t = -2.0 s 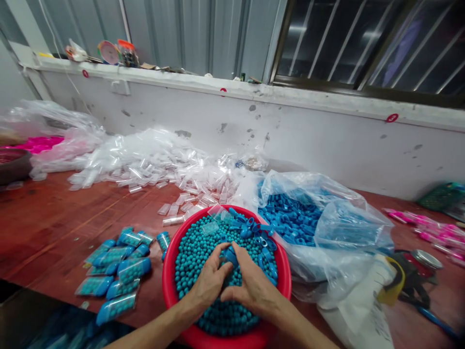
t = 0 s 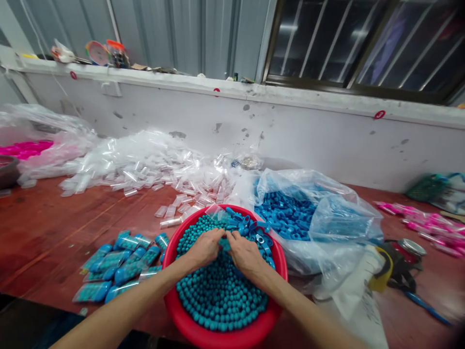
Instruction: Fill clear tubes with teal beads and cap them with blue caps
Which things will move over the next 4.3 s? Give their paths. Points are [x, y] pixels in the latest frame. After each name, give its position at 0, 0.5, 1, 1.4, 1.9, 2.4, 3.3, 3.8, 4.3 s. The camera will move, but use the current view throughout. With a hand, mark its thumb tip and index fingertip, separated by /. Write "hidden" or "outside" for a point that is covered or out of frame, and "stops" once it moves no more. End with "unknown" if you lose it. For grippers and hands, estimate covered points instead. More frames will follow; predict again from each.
clear plastic tube: [224, 242] [224, 263] [222, 282] [239, 264] [224, 264] [235, 259] [229, 268] [231, 264] [228, 268]
blue plastic cap: hidden hidden hidden hidden hidden hidden [245, 246] [235, 255] [230, 259]
left hand: [219, 246]/[227, 241] [226, 263]/[225, 255] [228, 284]/[224, 281] [245, 261]/[242, 259] [230, 260]/[227, 260] [244, 256]/[238, 259] [237, 264]/[233, 264] [238, 263]/[234, 250] [235, 261]/[234, 253]
right hand: [234, 250]/[227, 238] [229, 267]/[228, 267] [257, 253]/[253, 250] [263, 262]/[255, 257] [255, 270]/[251, 274] [254, 263]/[254, 267] [248, 256]/[240, 244] [241, 255]/[235, 258] [240, 264]/[236, 274]

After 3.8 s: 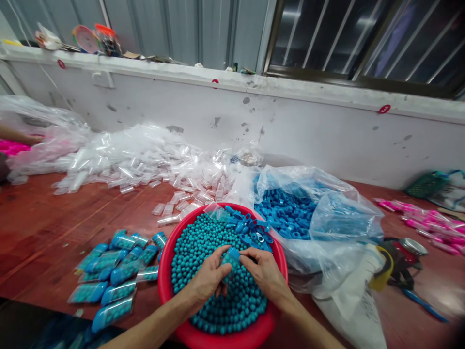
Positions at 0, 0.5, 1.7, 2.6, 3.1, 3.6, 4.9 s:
pile of capped bead-filled tubes: [115, 271] [115, 271] [115, 271] [111, 272] [82, 286] [72, 272] hidden
left hand: [236, 264]/[233, 249] [233, 262]/[232, 253] [236, 263]/[241, 256] [176, 253]/[179, 241] [104, 322]/[119, 308] [144, 233]/[141, 224] unknown
right hand: [240, 256]/[233, 258] [238, 265]/[235, 275] [224, 289]/[234, 252] [224, 291]/[217, 270] unknown

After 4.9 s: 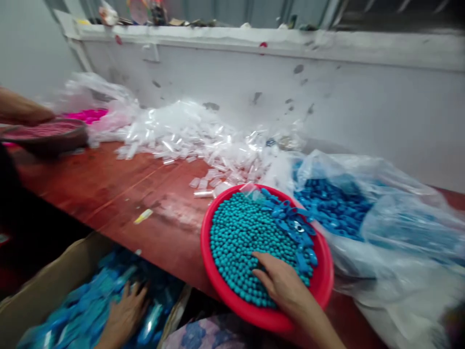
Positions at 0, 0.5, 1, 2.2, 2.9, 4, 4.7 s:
clear plastic tube: [254, 193] [254, 193] [254, 193] [269, 220] [247, 251] [260, 245] [264, 249]
right hand: [258, 270]/[251, 255] [275, 271]/[277, 275] [259, 205]/[257, 189] [281, 218]/[278, 222] [308, 213]/[304, 209] [295, 239]/[293, 239] [292, 259]/[293, 264]

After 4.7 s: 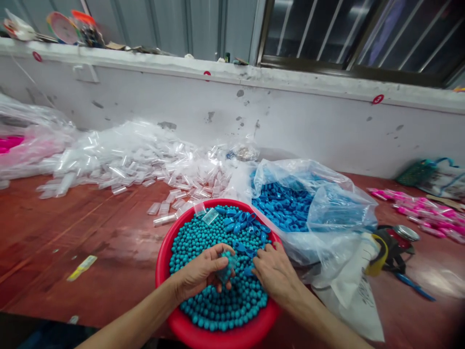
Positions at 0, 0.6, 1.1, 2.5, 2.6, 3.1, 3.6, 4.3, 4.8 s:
clear plastic tube: [226, 267] [223, 262] [224, 260] [224, 258] [223, 260] [225, 261] [225, 258] [133, 303] hidden
blue plastic cap: hidden [242, 254] [238, 255] [227, 250] [228, 252] [228, 257] [226, 249] [145, 290] hidden
left hand: [230, 259]/[232, 255] [228, 264]/[230, 255] [229, 254]/[230, 249] [230, 256]/[230, 244] [230, 256]/[231, 244] [229, 258]/[230, 249] [229, 254]/[233, 241] [157, 283]/[166, 269] unknown
right hand: [253, 268]/[256, 272] [251, 258]/[242, 255] [243, 269]/[241, 273] [234, 251]/[225, 259] [233, 254]/[227, 265] [238, 251]/[236, 233] [218, 285]/[227, 240] [228, 276]/[223, 249] [237, 242]/[232, 236]

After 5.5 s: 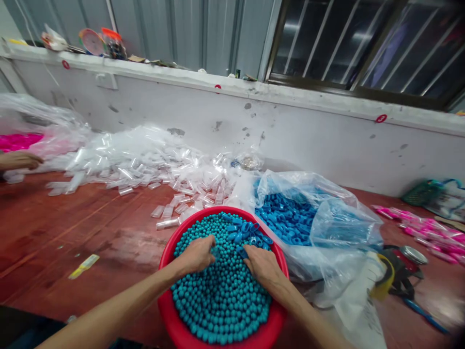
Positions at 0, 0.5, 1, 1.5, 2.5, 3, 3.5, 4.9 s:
clear plastic tube: [214, 252] [233, 261] [224, 262] [224, 268] [231, 268] [231, 263] [233, 259] [232, 269]
blue plastic cap: hidden [263, 246] [256, 249] [250, 254] [237, 261] [233, 254] [235, 251] [235, 260]
left hand: [212, 257]/[216, 248] [245, 264]/[244, 258] [232, 259]/[230, 255] [232, 263]/[230, 260] [234, 270]/[236, 264] [233, 260]/[235, 252] [236, 254]/[238, 240] [240, 271]/[238, 252]
right hand: [247, 259]/[243, 254] [258, 255]/[257, 244] [252, 256]/[252, 246] [247, 262]/[243, 246] [243, 264]/[236, 251] [241, 255]/[232, 260] [240, 252]/[233, 260] [242, 264]/[236, 274]

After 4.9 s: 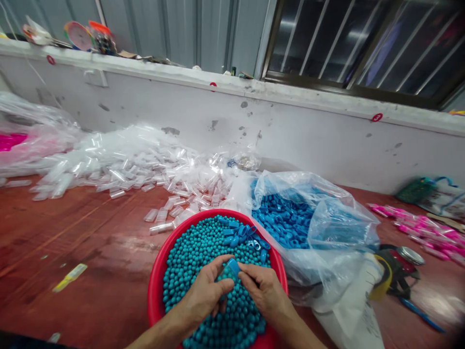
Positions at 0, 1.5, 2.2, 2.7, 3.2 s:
right hand: [239, 273]/[232, 283] [220, 304]/[226, 256] [215, 310]/[225, 259] [230, 302]/[222, 276] [213, 252]/[211, 238]

